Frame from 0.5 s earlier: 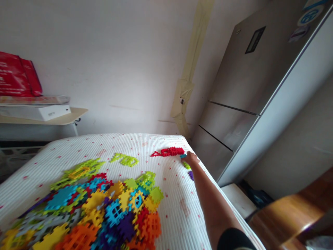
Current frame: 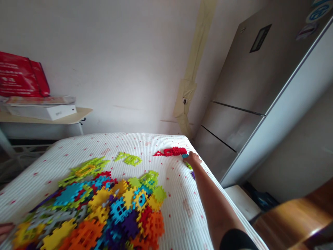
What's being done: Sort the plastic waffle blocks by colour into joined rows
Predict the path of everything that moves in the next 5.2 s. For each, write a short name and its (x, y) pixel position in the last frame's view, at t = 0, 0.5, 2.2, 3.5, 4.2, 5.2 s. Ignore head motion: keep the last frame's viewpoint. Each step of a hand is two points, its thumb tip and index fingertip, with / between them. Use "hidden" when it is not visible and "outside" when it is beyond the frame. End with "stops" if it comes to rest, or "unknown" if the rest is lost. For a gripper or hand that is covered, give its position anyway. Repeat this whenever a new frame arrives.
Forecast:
solid blue waffle block: (69, 194) (69, 194) (102, 177) (159, 162) (187, 156) (187, 157)
right hand: (185, 161)/(189, 154) (163, 159)/(160, 154) (158, 171)/(155, 171) (161, 168)/(164, 159) (187, 158)/(189, 156) (159, 172)/(159, 174)

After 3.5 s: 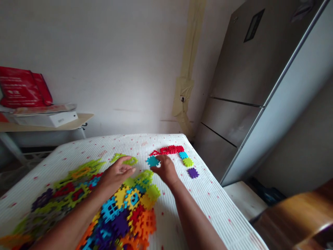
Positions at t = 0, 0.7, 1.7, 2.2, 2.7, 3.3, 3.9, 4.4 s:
solid blue waffle block: (152, 161) (183, 153) stops
blue four-pane window block: (95, 181) (95, 181) (95, 181) (99, 180) (110, 188) (103, 189) (110, 202) (171, 162)
left hand: (133, 169)/(130, 159) (85, 203)/(94, 192) (93, 183)/(101, 177) (95, 184)/(104, 179) (103, 187)/(106, 180) (95, 193)/(97, 182) (104, 203)/(105, 194) (101, 207)/(103, 201)
right hand: (154, 167)/(157, 158) (183, 155)/(185, 154) (154, 171)/(154, 173) (155, 170)/(155, 174) (156, 169)/(156, 173) (157, 170)/(155, 173) (117, 205)/(114, 202) (177, 162)/(173, 163)

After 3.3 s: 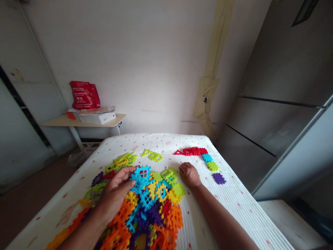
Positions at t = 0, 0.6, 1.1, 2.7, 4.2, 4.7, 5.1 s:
blue four-pane window block: (141, 178) (147, 190) (196, 164) (197, 159) hidden hidden hidden
blue four-pane window block: (147, 199) (147, 199) (147, 199) hidden (191, 155) (198, 158) (198, 158)
left hand: (136, 180)/(136, 171) (142, 190)/(141, 182) (139, 192)/(140, 188) unknown
right hand: (181, 169)/(180, 172) (153, 194)/(150, 190) (202, 164)/(197, 164) (196, 161)/(194, 162) (191, 160)/(191, 154) (200, 162)/(201, 161) (200, 162)/(200, 162)

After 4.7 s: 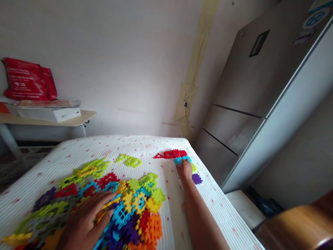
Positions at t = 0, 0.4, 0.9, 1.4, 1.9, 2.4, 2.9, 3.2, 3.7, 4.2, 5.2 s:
blue four-pane window block: (114, 198) (115, 199) (111, 204) (107, 202) (103, 199) (105, 196) (160, 155) (179, 159) stops
left hand: (110, 209)/(115, 195) (110, 209)/(114, 196) (109, 209)/(112, 201) (104, 209)/(99, 211) (95, 201)/(96, 204) (101, 204)/(100, 201) (99, 203)/(100, 197) (99, 204)/(102, 200) (100, 204)/(101, 201) (95, 203)/(99, 200) (107, 185)/(114, 186)
right hand: (180, 164)/(180, 164) (180, 164)/(180, 164) (170, 163)/(168, 163) (164, 166)/(161, 168) (141, 178)/(139, 175) (97, 221)/(109, 195) (161, 164)/(163, 156) (180, 163)/(182, 162) (179, 163)/(181, 162) (174, 161)/(175, 159) (170, 167)/(168, 169)

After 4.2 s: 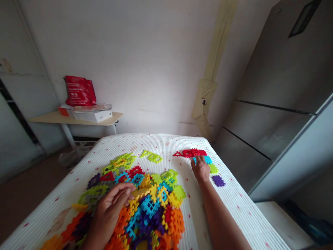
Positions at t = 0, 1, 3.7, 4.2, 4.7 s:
blue four-pane window block: (137, 180) (140, 181) (199, 160) stops
blue round-hole waffle block: (122, 178) (122, 178) (122, 178) (124, 176) (127, 172)
left hand: (129, 189)/(131, 187) (136, 176)/(141, 178) unknown
right hand: (194, 160)/(194, 158) (190, 166)/(188, 167) (187, 161)/(186, 159) (178, 168)/(178, 170) (178, 168)/(178, 170)

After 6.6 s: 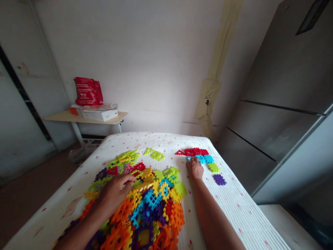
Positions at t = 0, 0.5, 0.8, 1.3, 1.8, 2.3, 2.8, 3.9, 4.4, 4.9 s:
solid blue waffle block: (167, 183) hidden hidden hidden (175, 175) (161, 169) (161, 174) (208, 152) (209, 157) (208, 158)
left hand: (132, 182)/(136, 182) (170, 181)/(168, 184) (173, 184)/(171, 179) (174, 179)/(171, 174) (174, 171)/(172, 168) (155, 167)/(161, 163) (151, 170)/(156, 172) unknown
right hand: (189, 163)/(190, 162) (188, 160)/(188, 163) (187, 160)/(187, 163) (177, 167)/(178, 169) (178, 166)/(178, 169) (172, 175)/(168, 171) (170, 167)/(166, 167) (206, 155)/(208, 154) (210, 159)/(212, 159) (209, 160)/(211, 159)

